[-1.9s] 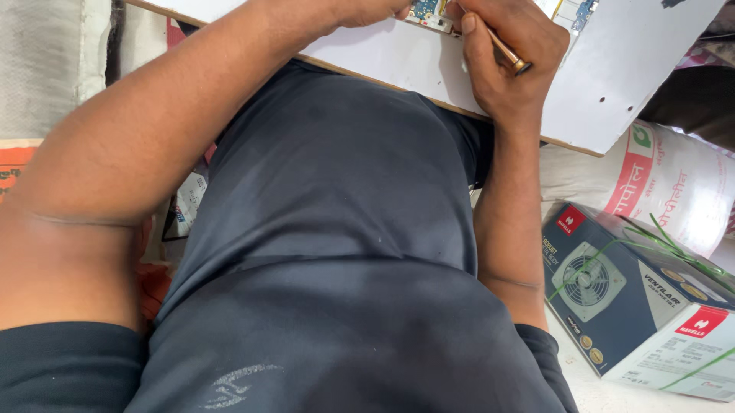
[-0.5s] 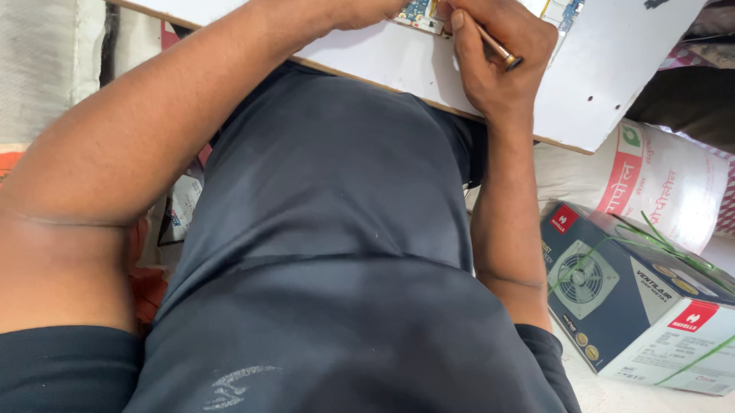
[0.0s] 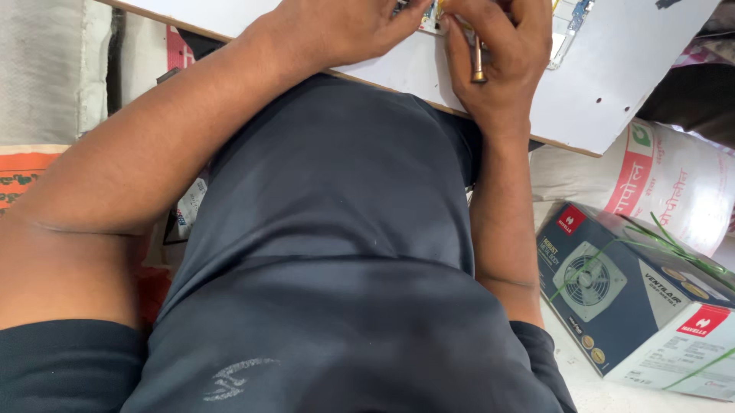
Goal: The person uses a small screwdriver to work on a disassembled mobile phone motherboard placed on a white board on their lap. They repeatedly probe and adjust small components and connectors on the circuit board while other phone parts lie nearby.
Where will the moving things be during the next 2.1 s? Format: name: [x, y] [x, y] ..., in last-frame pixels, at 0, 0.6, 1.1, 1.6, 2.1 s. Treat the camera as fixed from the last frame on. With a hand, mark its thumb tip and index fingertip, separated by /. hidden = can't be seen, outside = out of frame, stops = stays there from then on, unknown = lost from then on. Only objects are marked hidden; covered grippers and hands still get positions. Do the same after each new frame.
small copper-colored precision screwdriver: [477, 39] [466, 37] [458, 40] [441, 25] [471, 31]
right hand: [452, 23]/[455, 6] [447, 25]/[444, 10] [454, 39]/[432, 6] [441, 32]/[425, 2] [457, 19]/[452, 1]

